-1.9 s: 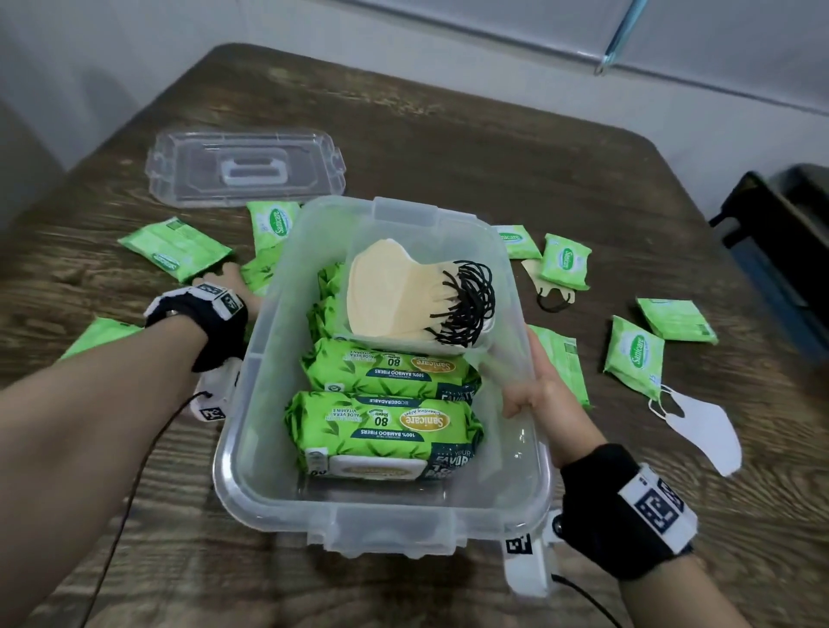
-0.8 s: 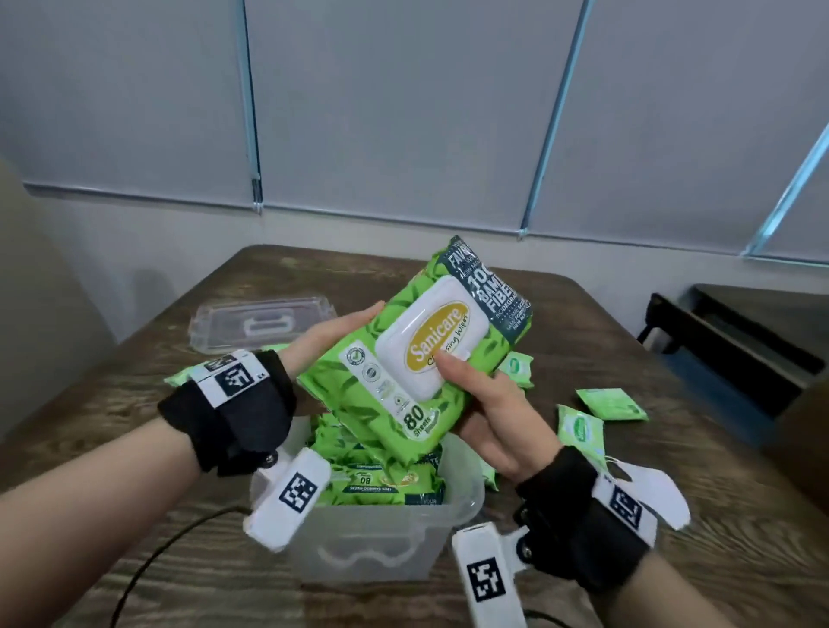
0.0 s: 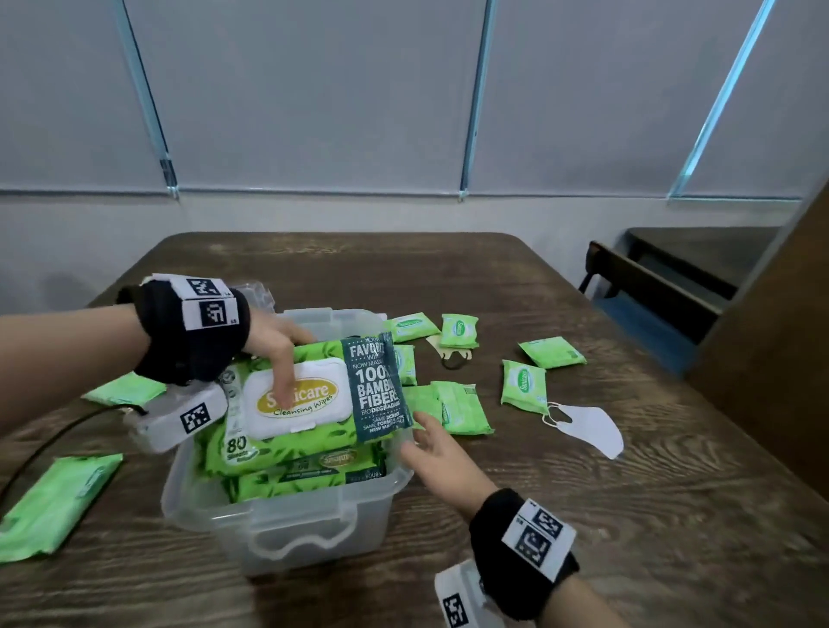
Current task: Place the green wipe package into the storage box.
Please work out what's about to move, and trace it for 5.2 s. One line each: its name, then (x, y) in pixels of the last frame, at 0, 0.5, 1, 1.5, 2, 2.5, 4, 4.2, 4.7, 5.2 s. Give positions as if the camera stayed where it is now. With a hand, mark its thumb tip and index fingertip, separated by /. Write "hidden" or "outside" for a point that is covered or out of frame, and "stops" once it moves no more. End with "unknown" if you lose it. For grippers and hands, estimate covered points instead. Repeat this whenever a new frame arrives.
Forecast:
large green Sanicare wipe pack: (311, 401) (305, 442) (299, 481) (295, 485) (297, 490) (320, 479) stops
small green wipe pack: (54, 505) (54, 505) (54, 505) (54, 505) (54, 505) (54, 505) (150, 447) (165, 362) (228, 337) (271, 375)
right hand: (393, 443)/(410, 407) (390, 442)/(385, 415) (386, 439)/(371, 390) (312, 458)/(356, 488) (309, 471)/(346, 498) (367, 439)/(369, 387) (405, 423)/(401, 383) (405, 424)/(405, 383) (414, 425)/(409, 378) (416, 379)/(404, 385)

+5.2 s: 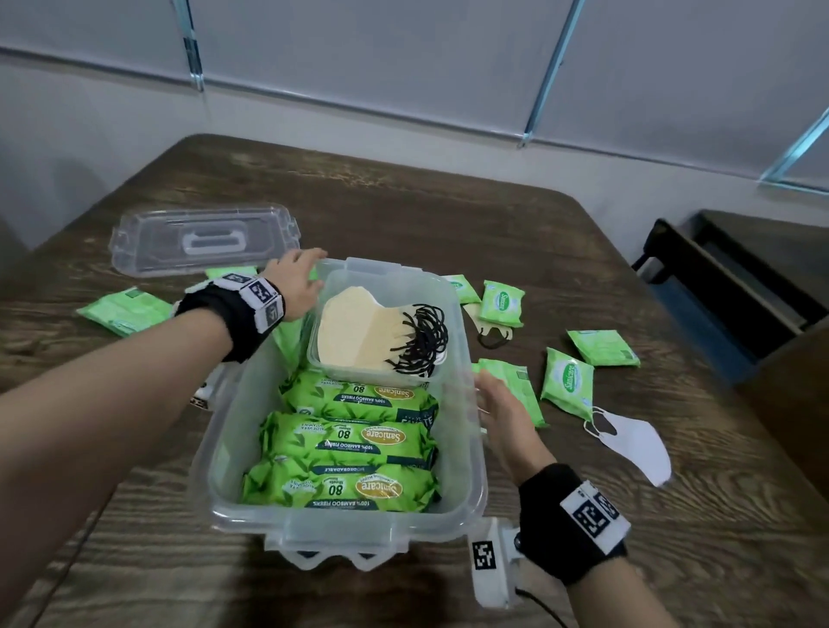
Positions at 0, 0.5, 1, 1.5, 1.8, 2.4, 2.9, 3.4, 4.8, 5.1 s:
small green wipe pack: (291, 334) (292, 332) (302, 286) stops
small green wipe pack: (513, 388) (511, 388) (545, 355) (462, 327) (448, 341) (418, 306) (415, 296) (447, 310) (518, 379) (481, 388)
small green wipe pack: (471, 405) (471, 405) (471, 405) (471, 405) (471, 405) (507, 387) (526, 353) (498, 324) (550, 382) (514, 373)
small green wipe pack: hidden hidden (478, 388) (478, 388) (478, 388) (478, 388) (478, 388) (478, 388) (583, 380) (549, 357)
left hand: (319, 284)/(323, 253) (321, 277)/(320, 251) (385, 290)/(373, 272) (479, 340)/(479, 319) (462, 315)/(467, 326) (443, 295)/(437, 300) (458, 274)/(439, 284) (480, 268)/(492, 295) (501, 430)/(560, 349) (503, 469)/(509, 349)
right hand: (466, 375)/(448, 378) (465, 421)/(513, 426) (567, 350)/(578, 351) (530, 312)/(514, 342) (494, 342)/(486, 349) (498, 394)/(538, 410) (551, 358)/(559, 335) (497, 302)/(531, 263) (540, 360)/(550, 352) (485, 359)/(484, 371)

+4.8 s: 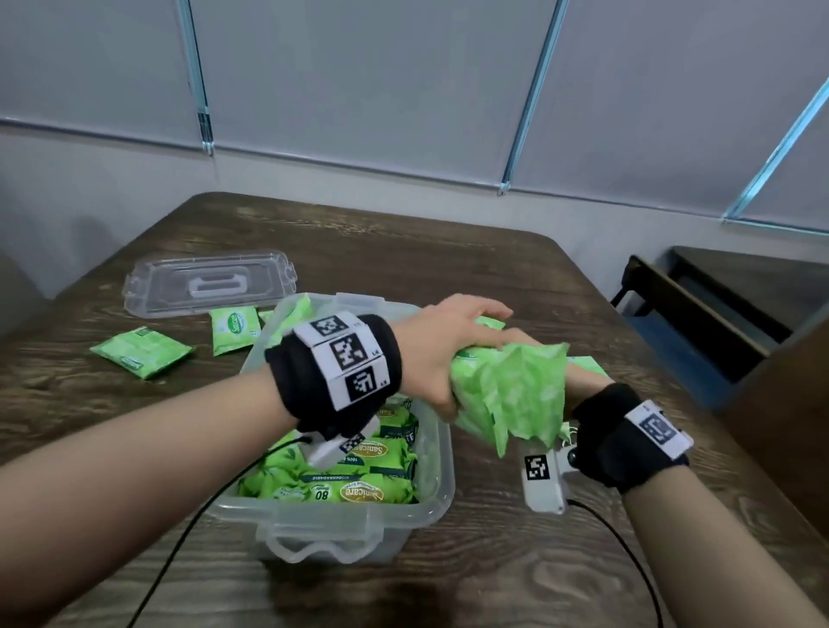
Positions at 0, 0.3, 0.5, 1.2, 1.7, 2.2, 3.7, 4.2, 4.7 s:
small green wipe pack: (486, 392) (453, 402) (330, 370) (286, 432) (291, 441) (293, 447) (295, 433) stops
small green wipe pack: (512, 392) (479, 387) (354, 337) (265, 439) (267, 450) (261, 454) (269, 428) stops
small green wipe pack: (539, 388) (506, 368) (377, 315) (247, 443) (249, 465) (239, 463) (248, 423) stops
small green wipe pack: (234, 328) (234, 328) (234, 328) (234, 328) (234, 328) (234, 328) (238, 324) (255, 319) (274, 314)
small green wipe pack: (266, 316) (266, 316) (266, 316) (266, 316) (266, 316) (266, 316) (266, 316) (293, 301) (285, 301)
left hand: (461, 426)/(509, 357) (457, 453)/(464, 357) (379, 376)/(348, 324) (309, 399)/(286, 346) (301, 476)/(343, 396) (309, 433)/(336, 425) (263, 342)/(233, 332) (280, 324)/(272, 327) (285, 320)/(265, 326)
right hand: (499, 371)/(502, 361) (449, 369)/(448, 379) (449, 345)/(437, 357) (420, 395)/(423, 342) (420, 394)/(428, 343) (425, 401)/(430, 346) (426, 402)/(406, 356) unknown

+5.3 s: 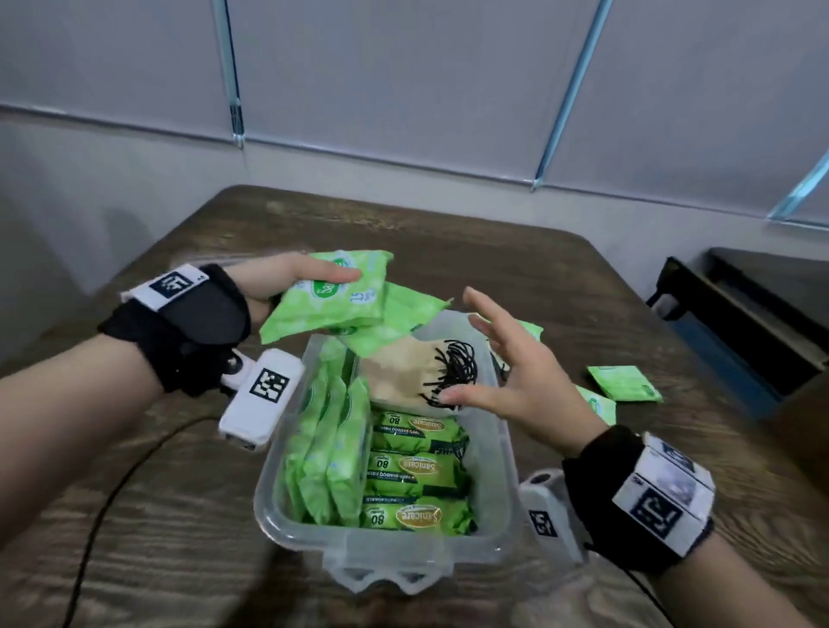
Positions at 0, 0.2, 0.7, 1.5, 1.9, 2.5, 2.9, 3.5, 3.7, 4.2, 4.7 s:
small green wipe pack: (329, 293) (394, 343) (423, 364) (338, 313) (355, 338) (332, 286) (370, 375) (367, 475) (365, 477) (368, 444) (368, 444)
small green wipe pack: (395, 317) (482, 349) (507, 398) (351, 325) (353, 349) (348, 337) stops
left hand: (359, 284)/(376, 291) (437, 315)/(450, 345) (444, 334)/(453, 334) (360, 308)/(330, 259) (371, 311)/(338, 263) (328, 245)/(320, 251) (396, 327)/(390, 329) (417, 462)/(418, 436) (402, 454)/(395, 452) (220, 355)/(210, 347) (245, 355)/(228, 325)
right hand: (437, 397)/(459, 290) (450, 382)/(485, 318) (509, 320)/(521, 329) (455, 408)/(478, 383) (471, 391)/(476, 364) (473, 391)/(485, 350) (471, 393)/(473, 367) (475, 404)/(471, 381) (476, 406)/(469, 384) (484, 422)/(455, 380) (487, 419)/(457, 386)

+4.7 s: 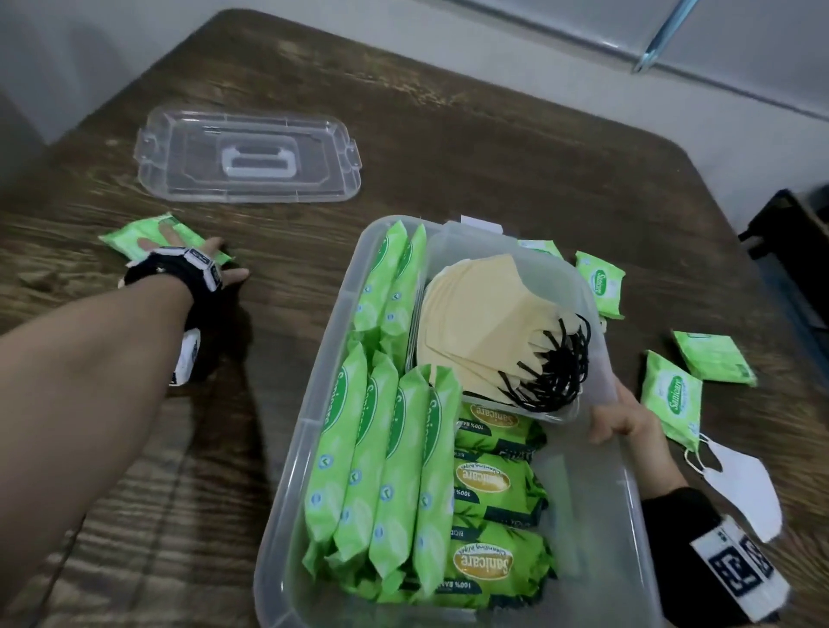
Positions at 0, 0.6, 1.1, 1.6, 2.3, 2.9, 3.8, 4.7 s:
small green wipe pack: (162, 240) (227, 191) hidden outside (800, 389) outside outside (823, 241)
small green wipe pack: (672, 398) (672, 398) (672, 398) (669, 397) (631, 377) (620, 325) (634, 301) (574, 258)
small green wipe pack: (714, 357) (714, 357) (714, 357) (714, 357) (714, 357) (701, 354) (723, 306) (636, 272)
left hand: (249, 266)/(226, 221) (243, 194)/(210, 138) outside/(814, 198) (776, 345)/(675, 328) (707, 355)/(611, 354) (707, 285)/(691, 292) (736, 280)/(719, 283) (652, 220)/(632, 224)
right hand: (595, 439)/(550, 376) (556, 403)/(528, 344) (764, 416)/(713, 345) (708, 412)/(710, 423) (676, 389)/(663, 374) (710, 392)/(705, 335) (715, 278)/(678, 295) (588, 304)/(610, 312)

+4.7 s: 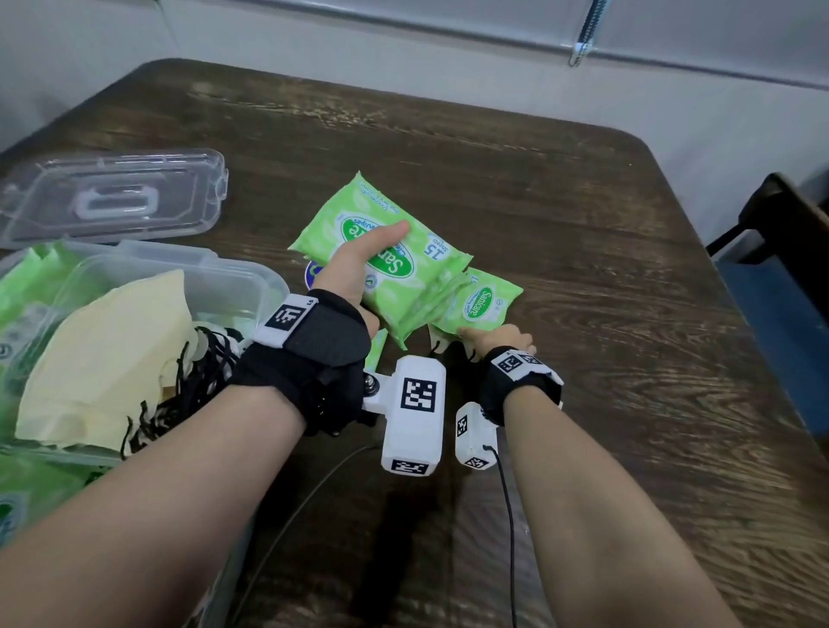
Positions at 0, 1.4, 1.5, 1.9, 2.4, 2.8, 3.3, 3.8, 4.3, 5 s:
small green wipe pack: (378, 251) hidden hidden (25, 554) (117, 570) (37, 627) (47, 625) (71, 627) (96, 591) (89, 620)
small green wipe pack: (404, 278) hidden hidden outside (108, 569) outside (8, 621) (50, 616) (76, 573) (64, 603)
small green wipe pack: (421, 295) hidden hidden (78, 533) (149, 506) (49, 555) (68, 542) (97, 546) (110, 513) (105, 544)
small green wipe pack: (478, 304) hidden hidden (141, 510) (172, 457) (88, 489) (105, 500) (132, 514) (136, 481) (135, 504)
clear tray of beige face masks: (129, 363) (129, 363) (129, 363) (129, 363) (129, 363) (129, 363) (109, 371) (99, 375) (88, 379) (124, 371)
right hand: (463, 329)/(501, 336) (405, 333)/(333, 388) (269, 430)/(275, 418) (144, 555)/(197, 440) (125, 591)/(206, 418) outside/(164, 406) (178, 450)/(190, 444) (175, 452)/(170, 443) (162, 455)/(166, 447) (207, 321)/(221, 306)

